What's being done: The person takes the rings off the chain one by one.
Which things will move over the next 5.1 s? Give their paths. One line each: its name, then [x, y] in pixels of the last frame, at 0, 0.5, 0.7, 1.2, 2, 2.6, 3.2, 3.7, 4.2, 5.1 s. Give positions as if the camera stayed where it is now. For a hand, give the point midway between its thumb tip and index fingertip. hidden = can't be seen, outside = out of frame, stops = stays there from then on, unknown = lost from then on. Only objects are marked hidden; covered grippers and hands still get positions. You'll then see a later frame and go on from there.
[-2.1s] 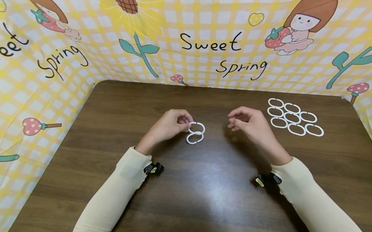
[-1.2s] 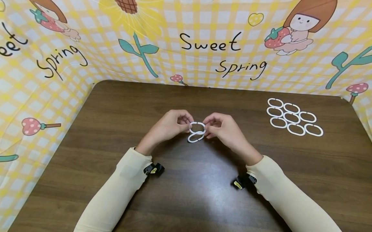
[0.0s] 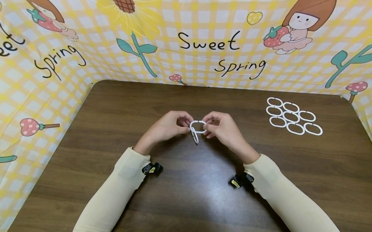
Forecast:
white plastic C-ring: [195, 135] [195, 136] [194, 135] [193, 133] [193, 131] [194, 132] [194, 133] [194, 133] [195, 131] [196, 125]

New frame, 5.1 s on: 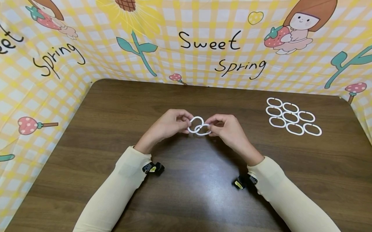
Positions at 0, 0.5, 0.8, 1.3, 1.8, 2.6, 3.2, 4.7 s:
white plastic C-ring: [203, 130] [202, 130] [202, 130] [202, 130] [204, 131] [240, 120] [260, 116] [261, 117]
right hand: [200, 126] [199, 126] [198, 125] [197, 125] [198, 126] [235, 114] [257, 112] [261, 112]

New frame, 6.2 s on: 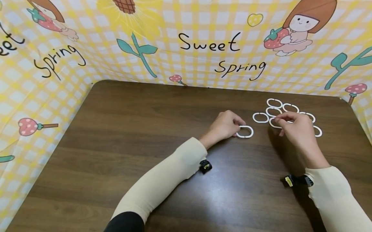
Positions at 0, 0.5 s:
white plastic C-ring: [245, 131] [261, 131]
left hand: [234, 126] [250, 125]

